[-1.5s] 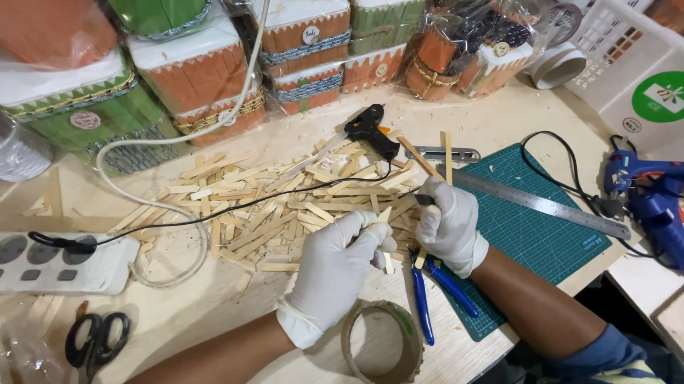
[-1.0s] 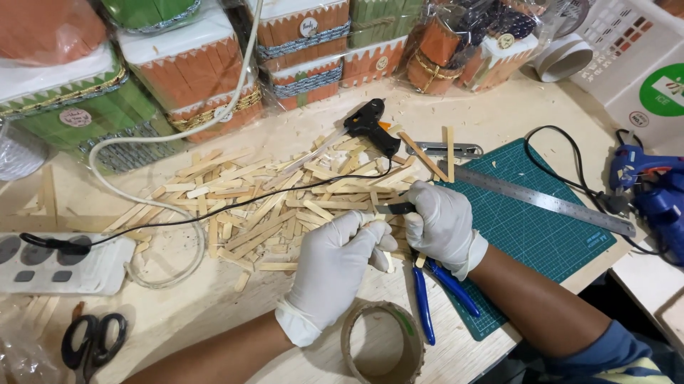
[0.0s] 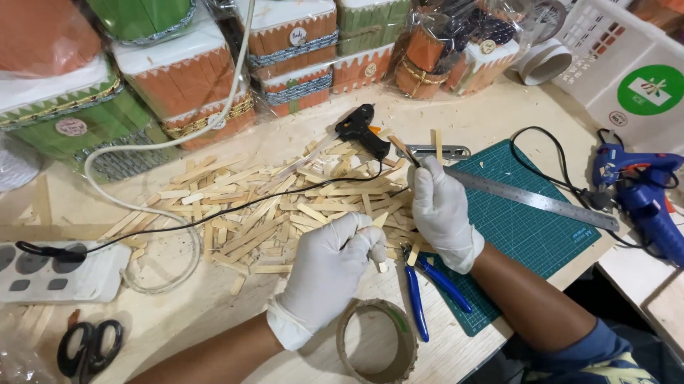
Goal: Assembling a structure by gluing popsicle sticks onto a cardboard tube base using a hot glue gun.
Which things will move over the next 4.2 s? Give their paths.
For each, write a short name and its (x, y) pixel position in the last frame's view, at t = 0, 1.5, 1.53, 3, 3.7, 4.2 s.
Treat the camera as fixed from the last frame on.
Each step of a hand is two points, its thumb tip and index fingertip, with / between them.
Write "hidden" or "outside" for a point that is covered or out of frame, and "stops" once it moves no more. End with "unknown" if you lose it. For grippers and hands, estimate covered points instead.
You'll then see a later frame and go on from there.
black and yellow utility knife: (417, 164) (392, 201) (390, 204) (395, 211) (397, 202) (388, 210)
pointed popsicle stick: (374, 228) (351, 210) (353, 212) (358, 255) (355, 210) (356, 228)
left hand: (370, 232)/(381, 253) (350, 210)/(369, 222) (352, 212)/(370, 225) (369, 223)/(362, 258) (349, 211)/(369, 219) (364, 221)/(378, 235)
right hand: (423, 174)/(419, 183) (399, 201)/(387, 210) (398, 205)/(387, 211) (401, 221)/(402, 205) (405, 209)/(403, 204) (393, 219)/(392, 208)

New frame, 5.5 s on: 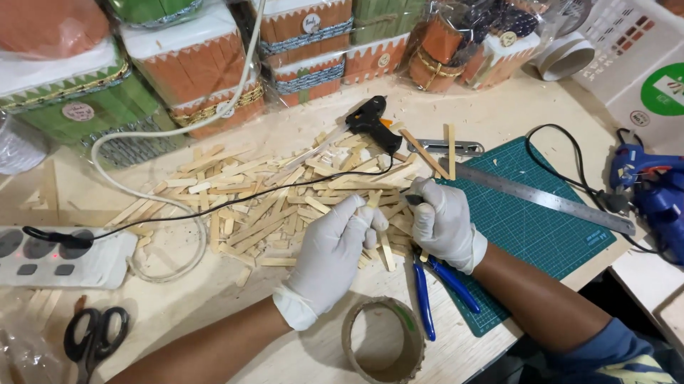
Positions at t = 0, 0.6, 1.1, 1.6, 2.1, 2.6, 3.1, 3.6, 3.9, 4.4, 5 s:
black and yellow utility knife: (418, 199) (404, 213) (445, 155) (426, 200) (449, 152) (455, 121) (455, 132) (509, 113) (493, 167) (511, 198) (513, 203)
pointed popsicle stick: (370, 208) (371, 230) (375, 236) (375, 211) (347, 202) (341, 195) (339, 198) (338, 199) (330, 208) (274, 202) (289, 237)
left hand: (366, 206)/(383, 227) (374, 223)/(387, 246) (382, 235)/(392, 264) (367, 212)/(391, 229) (346, 190)/(360, 187) (340, 184)/(360, 177) (338, 186)/(356, 182) (338, 184)/(352, 179) (326, 184)/(341, 180) (265, 193)/(268, 192) (313, 235)/(301, 228)
right hand: (428, 208)/(413, 203) (411, 219)/(406, 206) (449, 163)/(445, 167) (433, 205)/(421, 202) (442, 157)/(441, 144) (466, 130)/(443, 149) (462, 146)/(449, 145) (519, 132)/(508, 121) (506, 184)/(502, 168) (478, 221)/(486, 212) (496, 229)/(495, 231)

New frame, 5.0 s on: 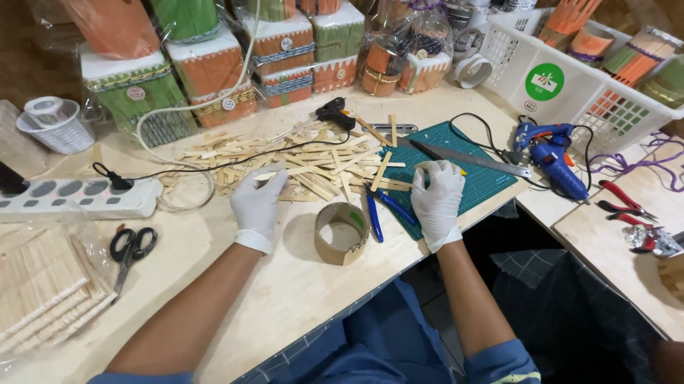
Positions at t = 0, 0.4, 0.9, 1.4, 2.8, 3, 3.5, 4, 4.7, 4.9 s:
pointed popsicle stick: (273, 175) (281, 175) (307, 172) (303, 174) (313, 173) (309, 170) (313, 171) (315, 172) (348, 194) (338, 176)
blue-handled cutting pliers: (383, 208) (383, 208) (383, 208) (383, 208) (339, 192) (355, 177) (368, 158) (366, 166) (349, 166) (354, 163)
left hand: (290, 173)/(281, 169) (290, 172)/(282, 168) (296, 178)/(296, 174) (299, 179)/(299, 171) (303, 185)/(309, 181) (299, 182)/(307, 178) (303, 185)/(308, 179) (301, 184)/(307, 181) (331, 193)/(339, 187) (322, 182)/(329, 175)
right hand: (420, 172)/(419, 172) (411, 169)/(408, 165) (320, 159)/(323, 153) (392, 105)/(388, 105) (349, 197)/(347, 185) (369, 186)/(362, 178) (382, 175)/(366, 159) (385, 176)/(367, 156) (369, 175)/(356, 157) (375, 174)/(365, 158)

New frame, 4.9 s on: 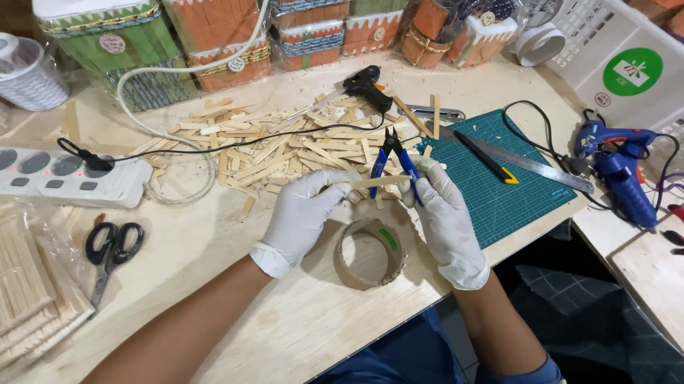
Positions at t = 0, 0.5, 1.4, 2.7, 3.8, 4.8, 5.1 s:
pointed popsicle stick: (374, 182) (357, 166) (345, 164) (407, 128) (417, 149) stops
blue-handled cutting pliers: (393, 163) (439, 161) (455, 190) (411, 177) (427, 183) stops
left hand: (353, 189)/(362, 180) (341, 187)/(348, 180) (328, 184)/(334, 174) (383, 141)/(392, 137) (324, 104)/(322, 105) (373, 143)/(383, 136) (368, 117)/(396, 143)
right hand: (418, 181)/(407, 157) (442, 165)/(444, 150) (470, 178)/(460, 197) (419, 179)/(403, 190) (423, 182)/(414, 186) (427, 185)/(423, 178) (426, 185)/(420, 189)

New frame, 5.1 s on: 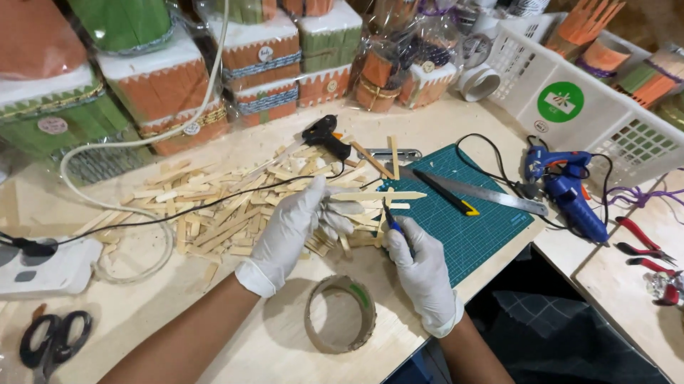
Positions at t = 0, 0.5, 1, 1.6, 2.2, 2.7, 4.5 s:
left hand: (321, 176)/(354, 194) (345, 198)/(351, 201) (347, 200)/(356, 202) (351, 202)/(358, 203) (353, 205)/(359, 208) (357, 205)/(362, 208) unknown
right hand: (389, 232)/(385, 234) (386, 232)/(383, 225) (390, 236)/(383, 225) (399, 235)/(383, 219) (392, 236)/(395, 236) (394, 234)/(394, 223) (393, 236)/(384, 225)

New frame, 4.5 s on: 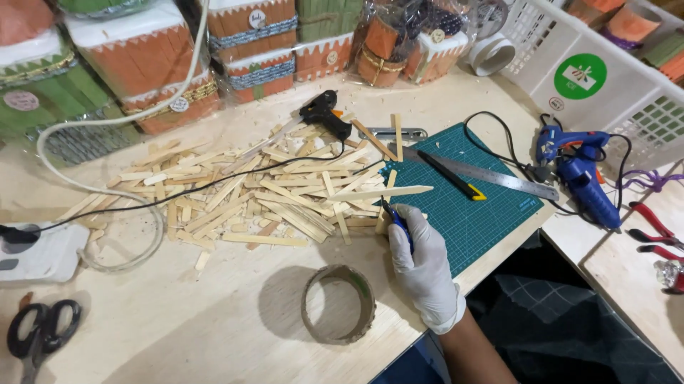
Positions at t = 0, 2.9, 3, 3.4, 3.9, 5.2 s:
pointed popsicle stick: (381, 193) (378, 194) (377, 193) (368, 196) stops
blue-handled cutting pliers: (398, 220) (396, 223) (393, 221) (387, 225) (384, 224) (380, 224)
right hand: (393, 225)/(384, 213) (394, 227)/(382, 222) (392, 227)/(381, 220) (383, 226)/(375, 217) (381, 227)/(373, 216) (380, 228)/(372, 223)

